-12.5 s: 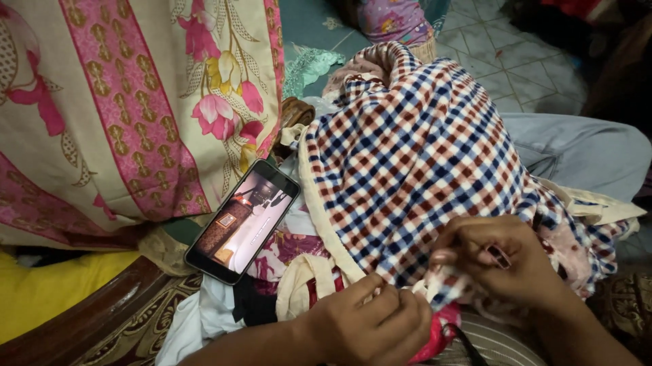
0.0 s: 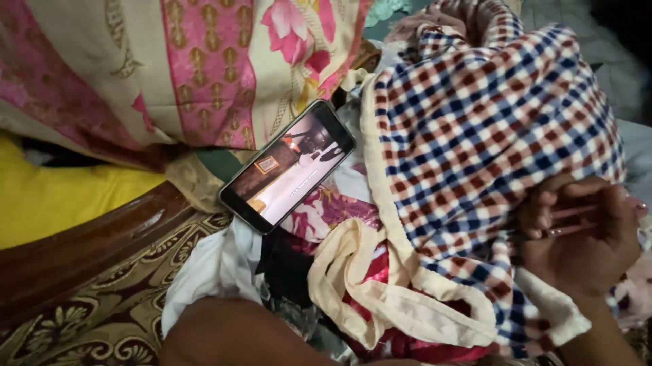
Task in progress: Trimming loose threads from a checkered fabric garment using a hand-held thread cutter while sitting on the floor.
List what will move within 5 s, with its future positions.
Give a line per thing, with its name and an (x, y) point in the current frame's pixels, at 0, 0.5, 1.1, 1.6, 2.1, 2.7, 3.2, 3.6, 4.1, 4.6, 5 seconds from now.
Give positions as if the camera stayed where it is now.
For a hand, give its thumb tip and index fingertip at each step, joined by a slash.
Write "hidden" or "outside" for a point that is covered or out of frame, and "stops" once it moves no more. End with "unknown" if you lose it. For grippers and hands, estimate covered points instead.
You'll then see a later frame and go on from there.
pink thread snips: (583, 219) (578, 216) (594, 228) outside (571, 266) (561, 282) (541, 281) (537, 264) (535, 264) (517, 259) (525, 259)
checkered fleece garment with cream trim: hidden hidden (542, 168) (548, 160) (560, 157) (544, 152) (541, 155) stops
right hand: (617, 183)/(575, 195) (618, 186)/(583, 193) (640, 196)/(571, 205) outside (544, 271)/(548, 243) (559, 291)/(512, 282) (568, 260)/(515, 288) (540, 265)/(511, 279) (542, 276)/(505, 276) (519, 240)/(489, 277) (528, 242)/(498, 276)

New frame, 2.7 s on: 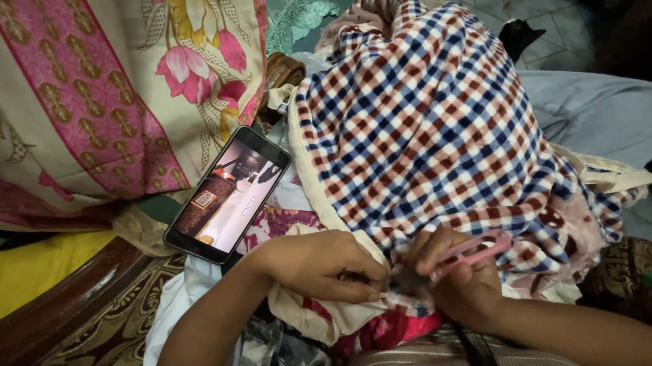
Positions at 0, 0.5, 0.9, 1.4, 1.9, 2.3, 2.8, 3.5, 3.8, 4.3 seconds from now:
pink thread snips: (455, 260) (452, 259) (444, 246) (442, 246) (434, 243) (439, 241) (441, 245) (443, 241) (442, 241) (439, 246)
left hand: (366, 296)/(357, 300) (373, 295)/(359, 300) (375, 295)/(361, 301) (378, 297)/(365, 305) (379, 298)/(361, 302) (370, 295)/(356, 299) stops
right hand: (452, 271)/(421, 270) (466, 236)/(436, 270) (440, 248)/(432, 262) (443, 257)/(426, 261) (429, 226)/(416, 264) (437, 225)/(421, 262) (448, 250)/(423, 266) (455, 233)/(426, 263) (452, 239)/(426, 260) (455, 248)/(422, 263)

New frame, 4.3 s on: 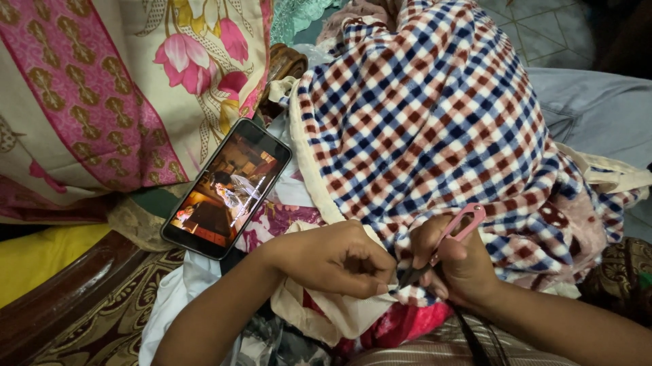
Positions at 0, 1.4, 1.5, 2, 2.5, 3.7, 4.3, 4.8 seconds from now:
left hand: (374, 291)/(362, 299) (375, 292)/(357, 297) (374, 291)/(356, 296) (375, 293)/(354, 298) (373, 293)/(351, 297) (375, 290)/(353, 294) (375, 286)/(352, 289) (377, 287)/(353, 289)
right hand: (461, 245)/(426, 260) (454, 239)/(428, 269) (473, 233)/(429, 265) (464, 247)/(424, 260) (464, 245)/(428, 261) (468, 241)/(429, 265) (477, 236)/(431, 257) (475, 242)/(427, 258)

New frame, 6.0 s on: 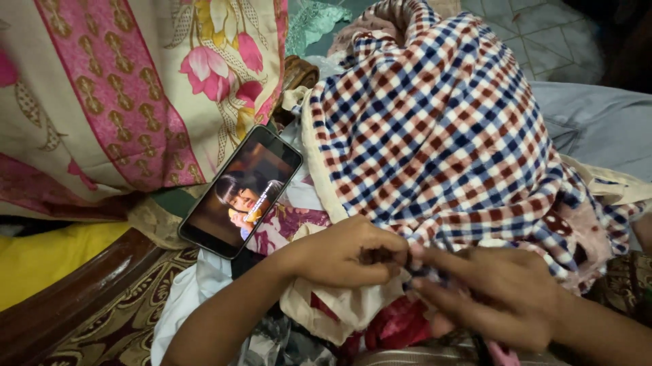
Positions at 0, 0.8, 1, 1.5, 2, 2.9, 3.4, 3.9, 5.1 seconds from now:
pink thread snips: (496, 350) (482, 357) (475, 327) (456, 242) (470, 267) (468, 261) (460, 257) stops
checkered fleece garment with cream trim: (440, 150) (449, 160) (449, 157) (454, 153) (451, 152) stops
left hand: (385, 273)/(393, 277) (414, 312)/(417, 299) (432, 328)/(410, 304) (391, 318)/(367, 307) (395, 311)/(379, 315) (396, 313)/(376, 316) (395, 313)/(378, 317) (395, 313)/(369, 311) (389, 309)/(367, 311)
right hand: (425, 311)/(427, 281) (488, 341)/(478, 323) outside (494, 219)/(451, 209) (445, 245)/(466, 265) (437, 245)/(461, 264) (432, 242)/(449, 262) (434, 240)/(456, 261) (436, 240)/(460, 261)

